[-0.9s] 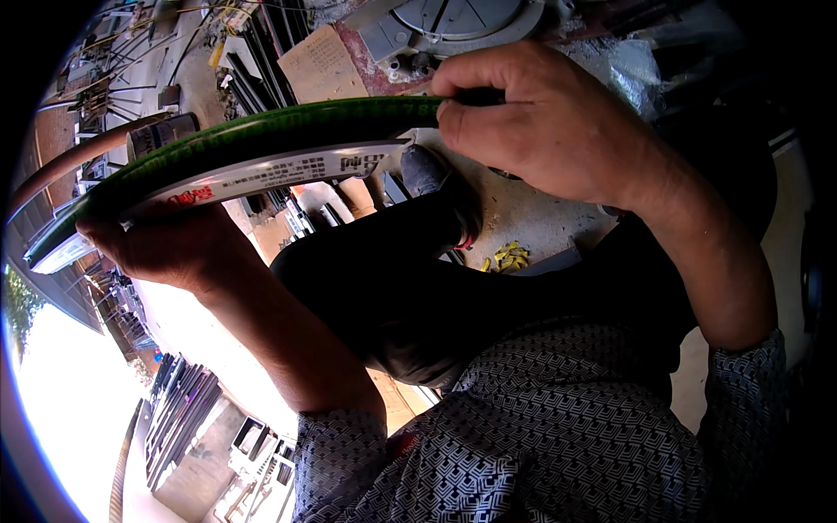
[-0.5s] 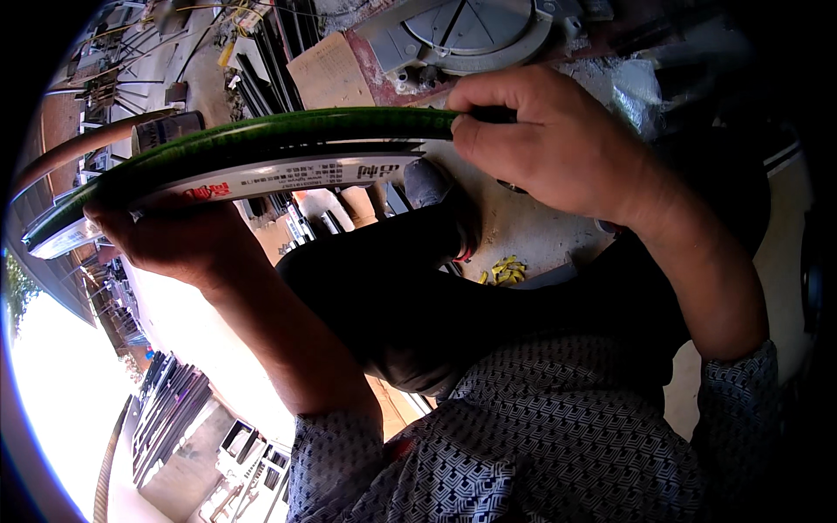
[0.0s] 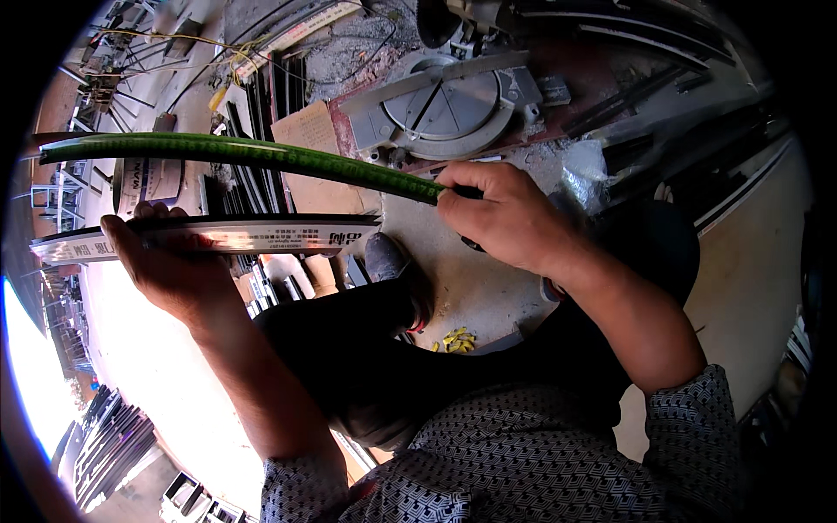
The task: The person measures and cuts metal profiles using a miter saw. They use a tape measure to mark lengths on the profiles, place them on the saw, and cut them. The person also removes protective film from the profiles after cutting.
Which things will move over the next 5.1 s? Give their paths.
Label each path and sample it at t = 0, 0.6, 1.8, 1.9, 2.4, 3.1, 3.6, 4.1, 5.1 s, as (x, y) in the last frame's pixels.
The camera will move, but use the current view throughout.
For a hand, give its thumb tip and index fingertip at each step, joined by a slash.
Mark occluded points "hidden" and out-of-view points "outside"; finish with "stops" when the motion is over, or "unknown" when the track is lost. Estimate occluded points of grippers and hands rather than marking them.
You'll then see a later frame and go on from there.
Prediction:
tape measure with green blade and black case: (464, 196) (464, 198) (481, 257) (485, 255) (518, 257) (511, 247) (491, 238) (478, 234) (478, 237)
metal profile with white printed film: (203, 238) (206, 243) (171, 302) (213, 279) (274, 288) (339, 296) (346, 291) stops
metal profile with white printed film: hidden hidden hidden hidden (325, 341) (325, 341) (323, 336) (325, 315) (338, 240)
left hand: (113, 225)/(150, 204) (110, 235)/(138, 216) (185, 281)/(185, 286) (247, 281)/(246, 285) (385, 327)/(378, 330) (375, 311)/(368, 324) (331, 334)/(318, 342) (335, 316)/(321, 320) (348, 249)/(330, 234)
right hand: (442, 201)/(439, 205) (454, 209)/(455, 198) (473, 260)/(479, 258) (479, 259)/(486, 257) (511, 261)/(515, 263) (501, 248)/(507, 240) (483, 244)/(490, 231) (477, 241)/(475, 223) (402, 207)/(410, 206)

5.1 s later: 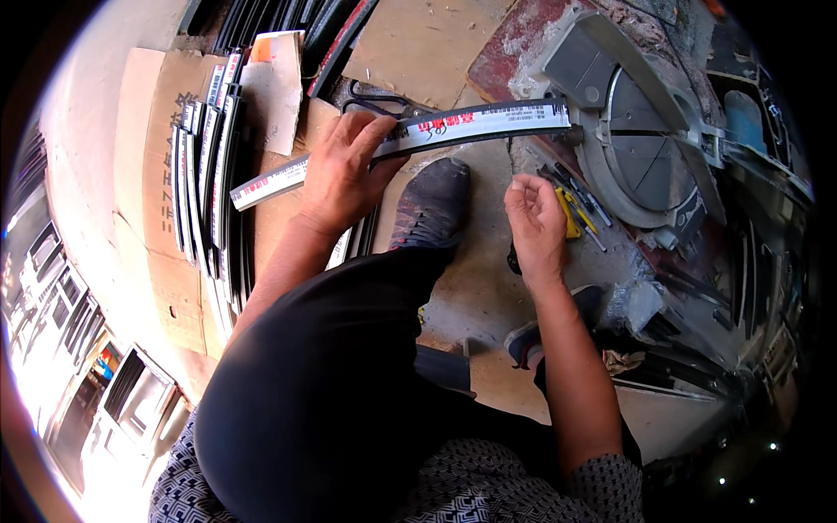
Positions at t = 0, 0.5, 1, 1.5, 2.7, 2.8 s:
metal profile with white printed film: (396, 139) (428, 149) (439, 145) (461, 107) (563, 33) (563, 34)
left hand: (397, 160)/(394, 122) (411, 172)/(416, 133) (416, 166)/(425, 126) (440, 126)/(457, 88) (559, 50)/(554, 14) (561, 49)/(554, 14)
right hand: (512, 186)/(512, 183) (570, 160)/(560, 157) (592, 167)/(569, 164) (609, 211)/(600, 208) (613, 217)/(606, 214) (619, 220)/(612, 217)

